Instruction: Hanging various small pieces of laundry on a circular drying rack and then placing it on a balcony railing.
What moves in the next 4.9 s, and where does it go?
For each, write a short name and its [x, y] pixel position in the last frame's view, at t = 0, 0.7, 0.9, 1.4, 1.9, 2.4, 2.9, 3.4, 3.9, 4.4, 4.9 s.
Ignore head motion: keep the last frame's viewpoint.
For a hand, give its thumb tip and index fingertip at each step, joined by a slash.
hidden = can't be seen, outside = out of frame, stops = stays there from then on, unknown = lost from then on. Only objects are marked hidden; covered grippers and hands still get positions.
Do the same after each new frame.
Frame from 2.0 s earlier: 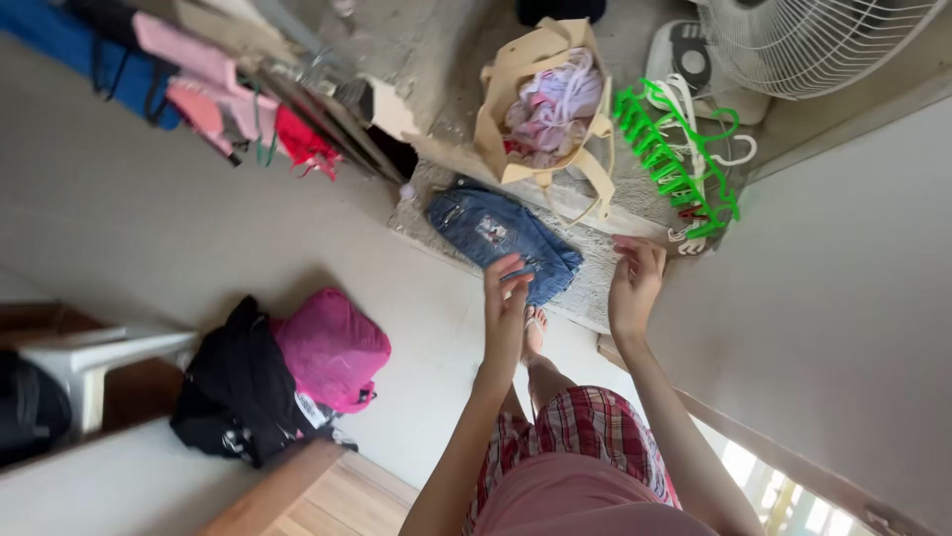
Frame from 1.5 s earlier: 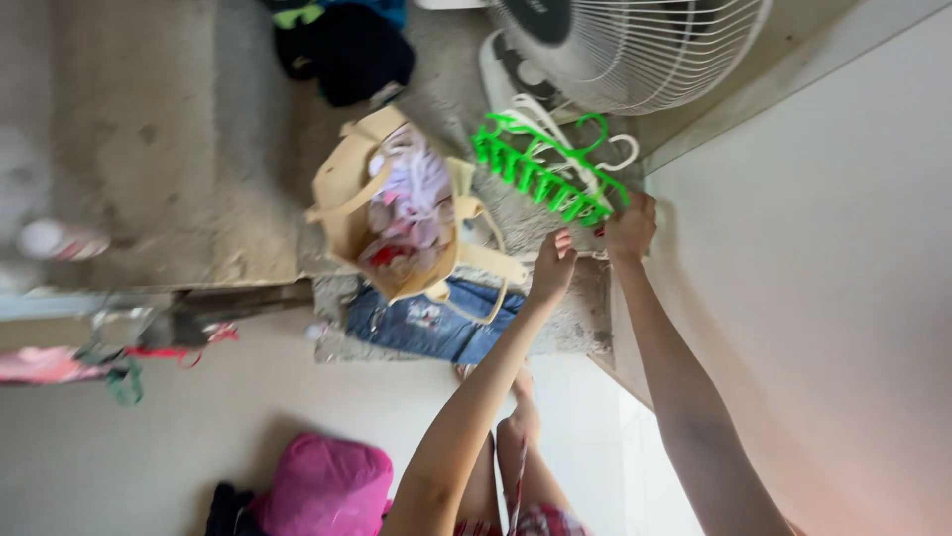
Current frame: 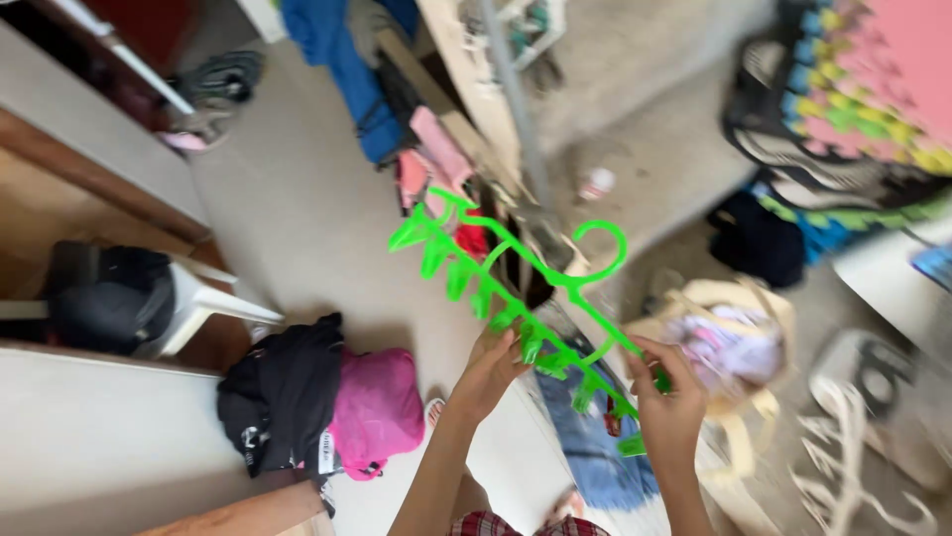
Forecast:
green clip hanger: [533, 305] [316, 147] [312, 64] outside outside outside outside hidden hidden hidden hidden
dotted white top with red trim: [665, 359] [665, 359] [665, 359] [665, 359] [665, 359] [665, 359] [665, 359] [665, 359] [665, 359] [673, 349] [697, 346]
left hand: [510, 334]/[518, 307] [271, 150]/[271, 138] [263, 51]/[261, 39] outside outside outside outside [479, 179]/[492, 175] [661, 315]/[677, 319] [698, 289]/[715, 277] [717, 302]/[729, 295]
right hand: [635, 360]/[640, 339] [339, 140]/[335, 122] [319, 37]/[312, 14] outside outside outside outside [487, 239]/[498, 232] [656, 370]/[660, 361] [681, 366]/[679, 353] [707, 349]/[714, 349]

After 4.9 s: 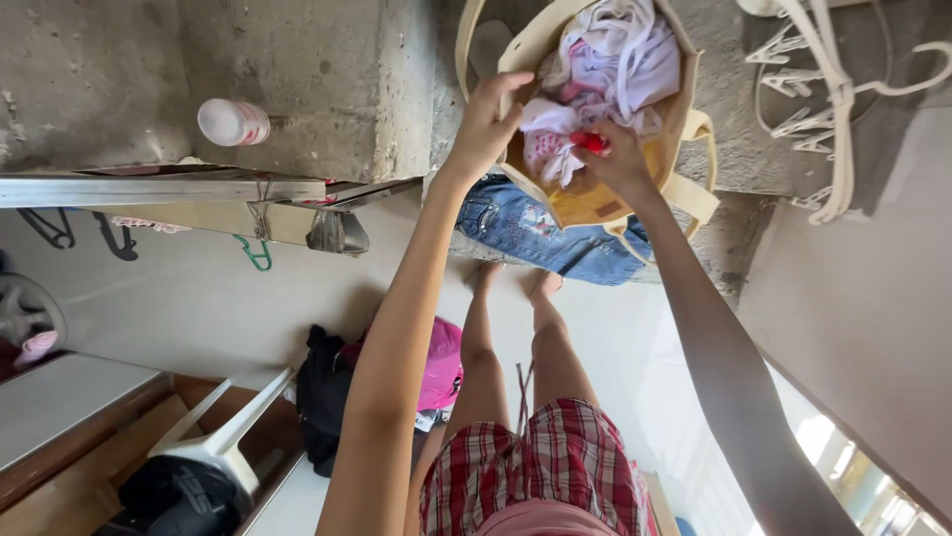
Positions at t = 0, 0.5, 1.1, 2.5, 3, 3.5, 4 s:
dotted white top with red trim: [562, 143] [586, 138] [580, 136] [464, 295] outside outside outside
left hand: [524, 105]/[530, 75] [554, 95]/[556, 120] [526, 73]/[539, 64] [435, 306]/[374, 254] outside/[142, 499] outside outside
right hand: [572, 152]/[580, 135] [618, 138]/[623, 105] [649, 120]/[585, 94] [510, 330]/[513, 309] outside outside/[64, 531] outside

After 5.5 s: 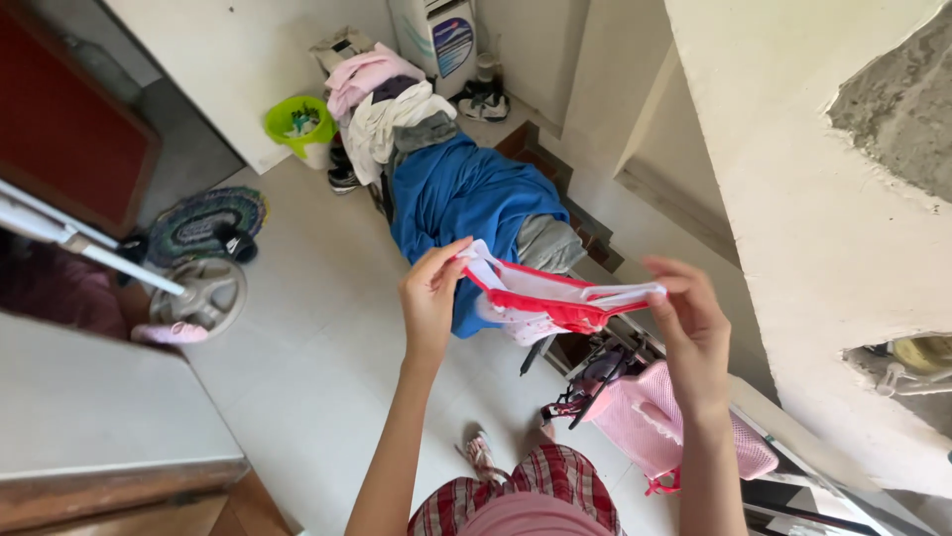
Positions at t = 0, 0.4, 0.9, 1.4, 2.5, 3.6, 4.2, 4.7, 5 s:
dotted white top with red trim: [553, 299] [564, 241] [596, 21] [582, 76] [588, 38] [584, 54] [614, 84] [617, 54] [613, 47]
left hand: [465, 260]/[469, 244] [515, 122]/[522, 113] outside outside outside outside [644, 16]/outside outside outside
right hand: [653, 295]/[650, 291] [669, 112]/[644, 105] outside outside outside outside [665, 13]/outside outside outside

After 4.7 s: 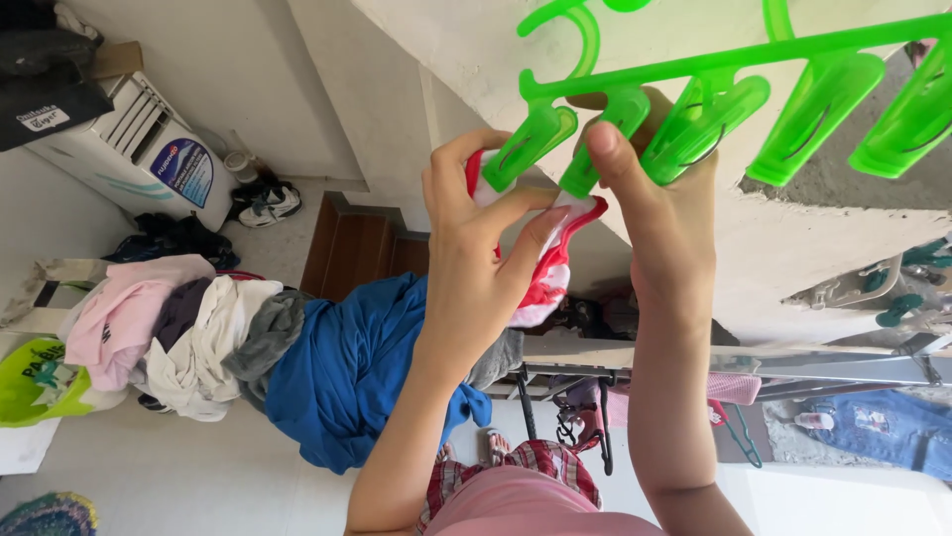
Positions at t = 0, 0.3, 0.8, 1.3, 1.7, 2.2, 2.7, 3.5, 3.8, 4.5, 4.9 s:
dotted white top with red trim: [547, 253] [544, 253] [552, 264] [547, 253] [554, 248] [552, 289] [486, 244] hidden hidden hidden hidden
left hand: [565, 218]/[557, 199] [566, 210]/[548, 206] [563, 203]/[553, 205] [554, 181]/[548, 186] [546, 205]/[550, 167] [545, 312]/[531, 263] [657, 389]/[659, 373] outside outside outside outside
right hand: [603, 121]/[588, 100] [627, 113]/[608, 82] [641, 113]/[599, 105] [626, 118]/[599, 105] [594, 194]/[578, 136] [589, 311]/[583, 303] [791, 429]/[777, 398] outside outside [951, 329]/outside outside

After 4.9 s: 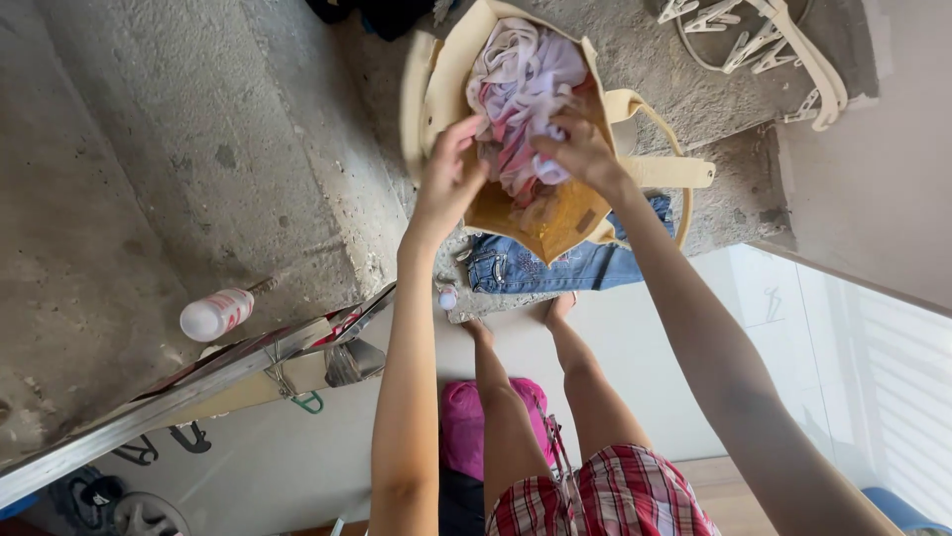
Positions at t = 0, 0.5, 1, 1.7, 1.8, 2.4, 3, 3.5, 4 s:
plain white small top: [528, 89] [526, 100] [514, 176] [519, 210] [516, 215] [507, 210] [491, 199] [483, 220] [355, 431]
bunch of lavender and pink laundry: [524, 131] [520, 139] [537, 112] [511, 126] [502, 128] [512, 113] [549, 116] [546, 131] [462, 279]
left hand: [490, 158]/[480, 113] [459, 103]/[453, 83] [491, 198]/[494, 193] [500, 206]/[501, 179] [492, 207]/[498, 187] [506, 158]/[457, 96] [430, 179]/[436, 160] [441, 211]/[448, 188] [224, 505]/[143, 499]
right hand: [530, 143]/[536, 138] [517, 129]/[588, 58] [528, 224]/[530, 213] [531, 107]/[530, 74] [505, 114]/[497, 58] [551, 148]/[542, 114] [549, 219]/[551, 212] [592, 113]/[595, 104] [425, 424]/[405, 373]

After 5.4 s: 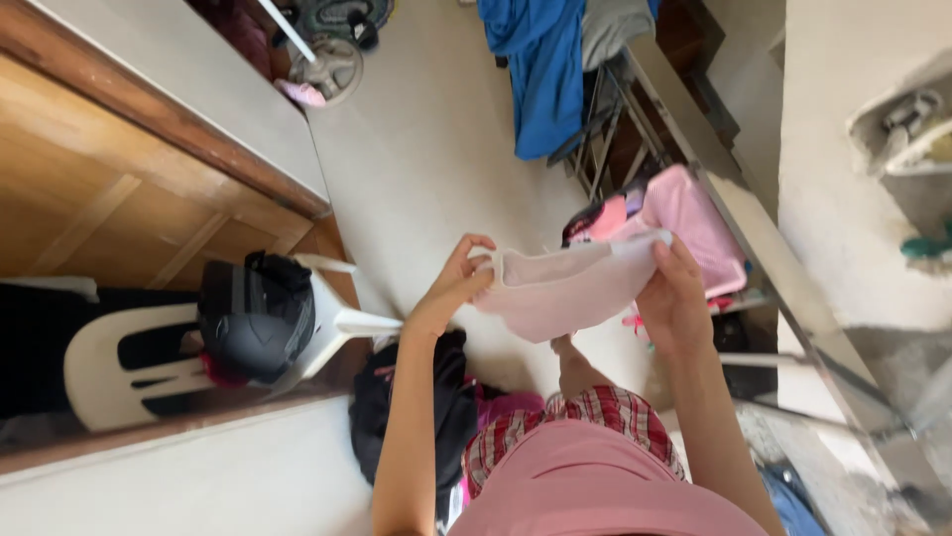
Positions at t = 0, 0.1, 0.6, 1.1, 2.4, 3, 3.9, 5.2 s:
plain white small top: [568, 287] [572, 250] [549, 48] outside outside outside outside outside
left hand: [492, 275]/[494, 251] [495, 259]/[498, 246] [493, 87]/[506, 69] outside outside outside outside outside
right hand: [662, 247]/[647, 239] [653, 211]/[644, 195] outside outside outside outside outside outside

